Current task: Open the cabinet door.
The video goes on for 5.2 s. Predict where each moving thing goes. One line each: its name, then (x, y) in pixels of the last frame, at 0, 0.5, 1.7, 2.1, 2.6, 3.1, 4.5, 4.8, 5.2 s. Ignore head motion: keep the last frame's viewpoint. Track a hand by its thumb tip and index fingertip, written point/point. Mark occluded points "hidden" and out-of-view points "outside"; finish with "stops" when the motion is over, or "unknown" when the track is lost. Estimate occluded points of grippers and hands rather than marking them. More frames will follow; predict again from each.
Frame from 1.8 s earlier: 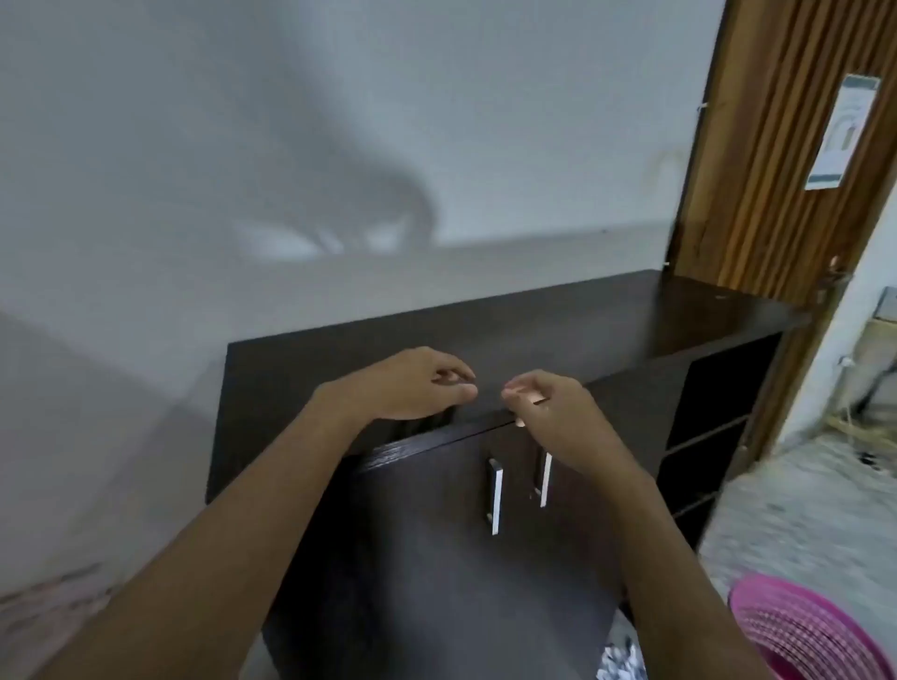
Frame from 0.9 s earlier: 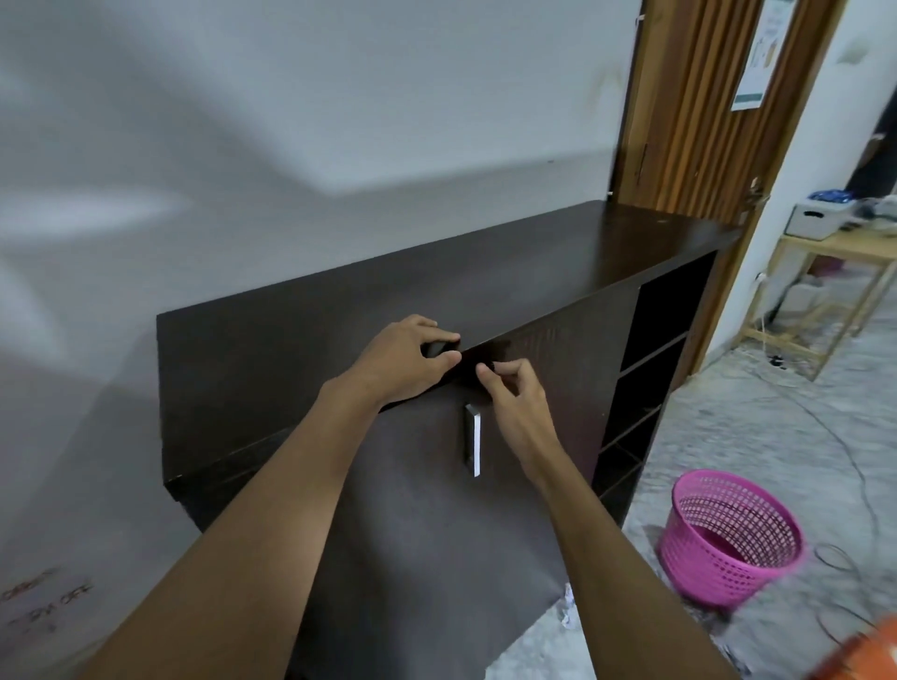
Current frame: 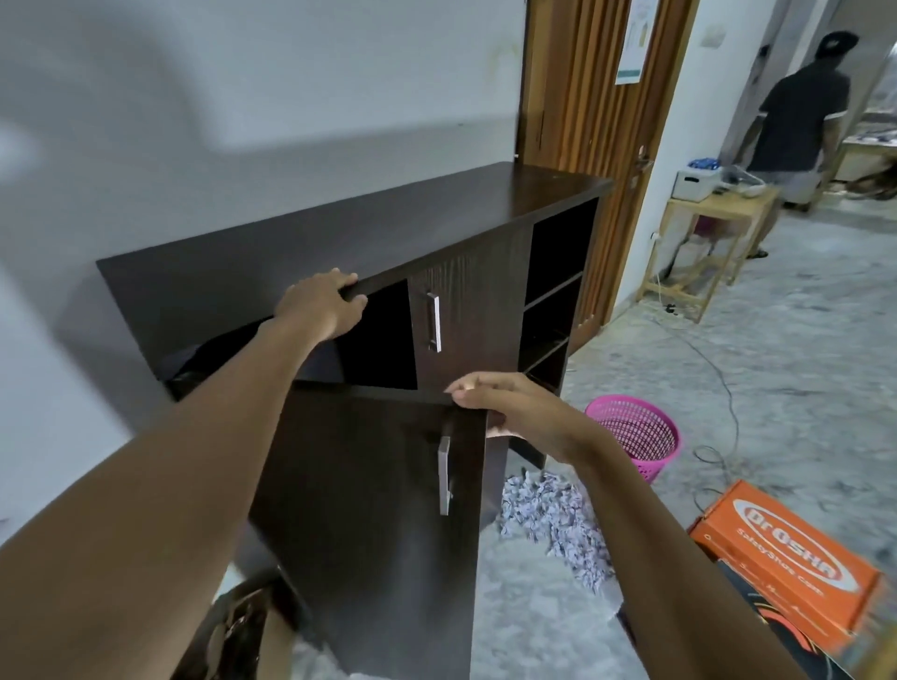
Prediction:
dark cabinet door with silver handle: (378, 526) (346, 661) (213, 394) (213, 394) (213, 394) hidden hidden hidden hidden
dark cabinet door with silver handle: (474, 351) (474, 351) (474, 351) (470, 384) (480, 387) (509, 399) (570, 395) (566, 398) (565, 511)
left hand: (363, 293)/(351, 270) (308, 342)/(281, 301) (375, 290)/(366, 263) (402, 265)/(399, 252) (406, 263)/(402, 251) (404, 263)/(401, 251) (507, 259)/(486, 224) (527, 269)/(510, 243) (667, 411)/(663, 406)
right hand: (451, 393)/(444, 402) (286, 513)/(270, 464) (453, 323)/(446, 318) (430, 293)/(434, 292) (442, 297)/(444, 304) (517, 294)/(530, 330) (671, 274)/(661, 252) (663, 309)/(675, 282) (760, 467)/(758, 453)

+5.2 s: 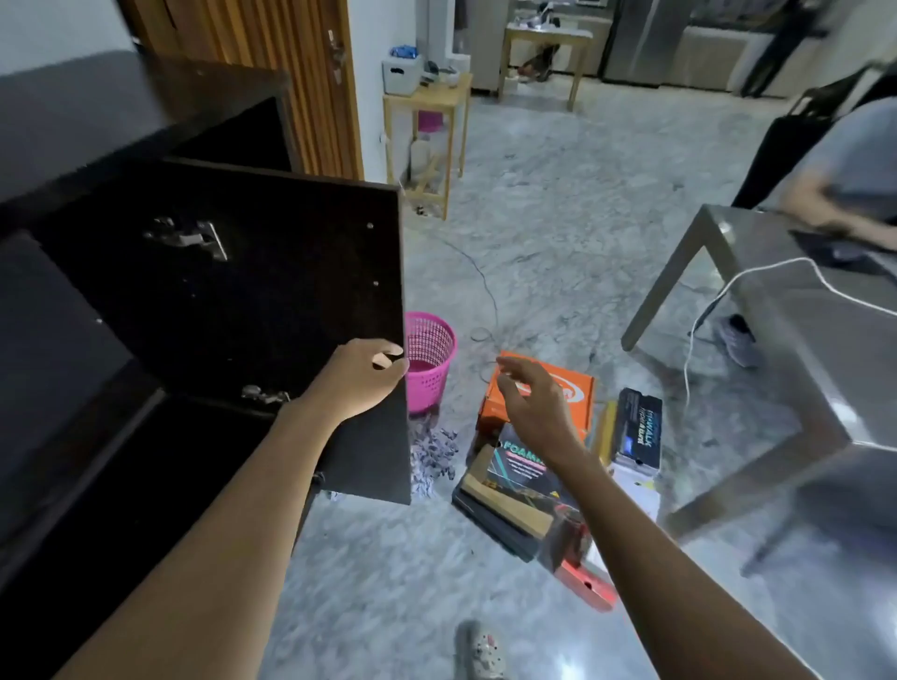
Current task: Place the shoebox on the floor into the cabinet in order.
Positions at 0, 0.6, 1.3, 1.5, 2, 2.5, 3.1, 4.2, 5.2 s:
black patterned Foamies shoebox: (526, 465) (526, 465) (543, 509) (538, 520) (523, 551) (453, 587) (350, 608) (240, 650) (184, 649)
left hand: (406, 360)/(404, 351) (533, 468)/(524, 459) (497, 470)/(486, 469) (486, 474)/(479, 483) (469, 509)/(459, 499) (397, 561)/(386, 545) (287, 613)/(281, 614) (223, 672)/(199, 675) outside/(124, 677)
right hand: (500, 378)/(496, 363) (582, 492)/(580, 487) (580, 500)/(581, 501) (572, 508)/(575, 510) (563, 527)/(564, 512) (495, 535)/(486, 533) (384, 534)/(374, 524) (262, 587)/(269, 567) (208, 625)/(198, 595)

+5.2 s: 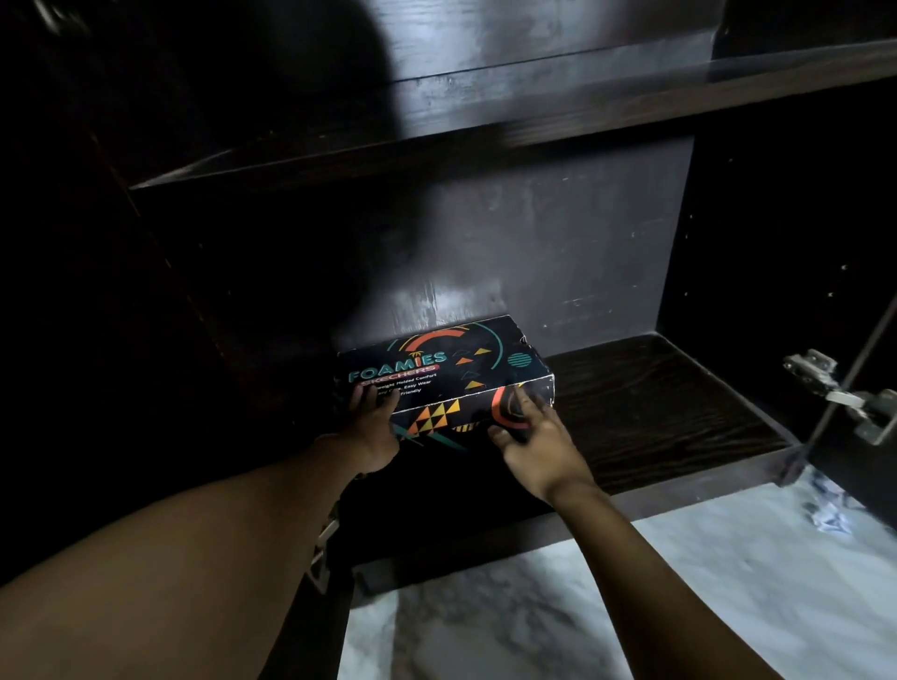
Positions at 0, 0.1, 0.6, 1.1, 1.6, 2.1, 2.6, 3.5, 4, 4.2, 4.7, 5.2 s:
black patterned Foamies shoebox: (446, 386) (446, 385) (437, 453) stops
brown shoebox with diamond logo: hidden hidden hidden hidden hidden hidden hidden (484, 398) (439, 358) (423, 342) (425, 330) (417, 364)
left hand: (387, 430)/(392, 384) (410, 420)/(405, 381) outside unknown
right hand: (492, 427)/(514, 382) (517, 423)/(533, 382) outside unknown

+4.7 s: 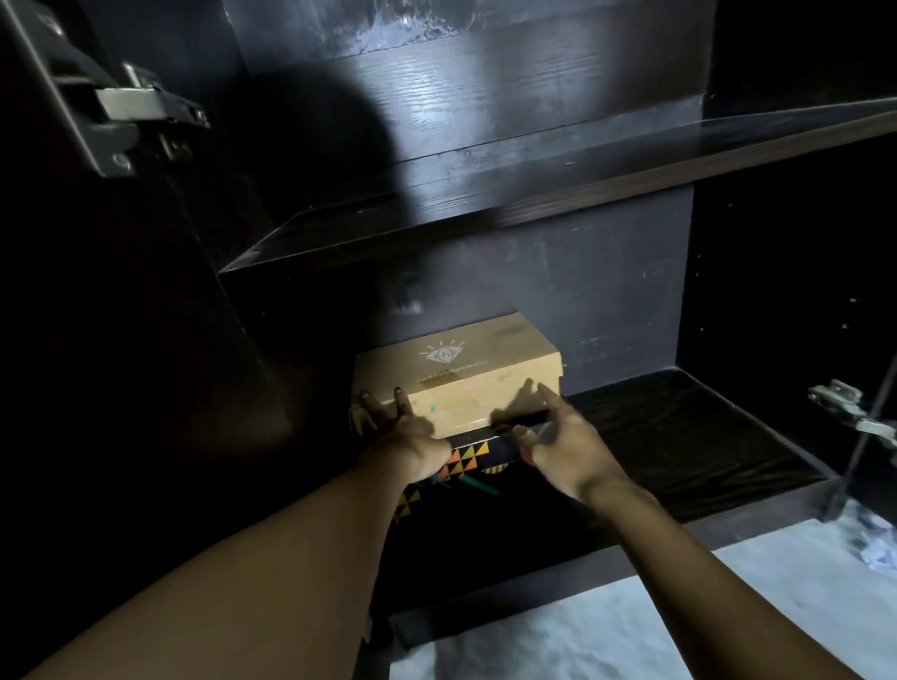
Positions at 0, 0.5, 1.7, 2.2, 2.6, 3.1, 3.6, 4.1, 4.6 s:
brown shoebox with diamond logo: (455, 376) (479, 404) stops
black Onitsuka Tiger shoebox: hidden hidden hidden hidden hidden hidden hidden (616, 434) (483, 336)
left hand: (438, 441)/(402, 386) (733, 532)/(706, 504) unknown
right hand: (521, 431)/(522, 396) outside unknown

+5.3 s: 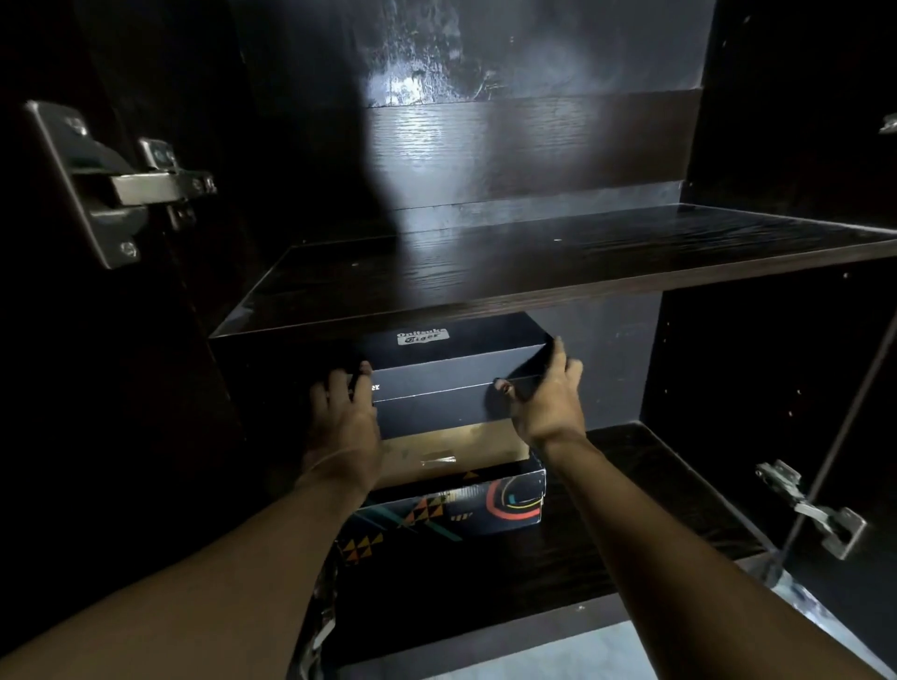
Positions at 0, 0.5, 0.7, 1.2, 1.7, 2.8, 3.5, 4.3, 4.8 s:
black Onitsuka Tiger shoebox: (442, 376) (427, 373) (463, 374) stops
white and red Skechers shoebox: hidden hidden hidden hidden hidden hidden hidden (839, 561) (765, 515)
left hand: (373, 407)/(359, 358) (459, 430)/(438, 385) (633, 549)/(627, 533) unknown
right hand: (502, 390)/(550, 338) (592, 452)/(610, 418) (745, 597)/(752, 545) unknown

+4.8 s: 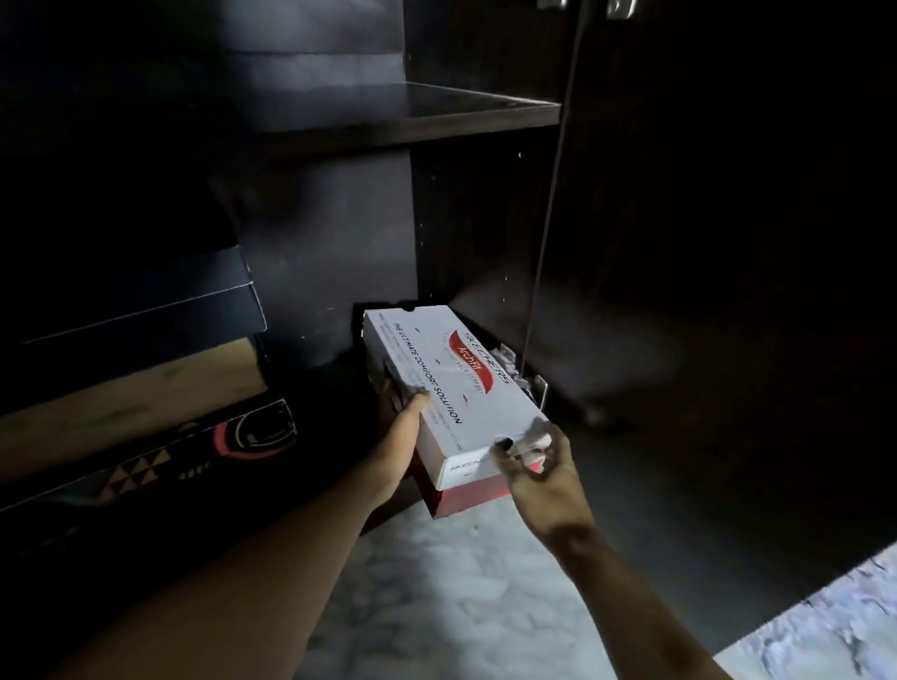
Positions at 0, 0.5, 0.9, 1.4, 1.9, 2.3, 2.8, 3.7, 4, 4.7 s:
white and red Skechers shoebox: (451, 400) (441, 380) (427, 363) (423, 366) (423, 380) stops
red GoWalk 4 shoebox: outside outside outside outside outside outside outside outside outside (653, 664)
left hand: (431, 394)/(430, 388) (444, 421)/(438, 403) (418, 394)/(421, 381) (436, 429)/(425, 422) outside unknown
right hand: (485, 443)/(526, 420) (463, 430)/(497, 419) (444, 435)/(456, 404) (498, 475)/(516, 437) outside unknown

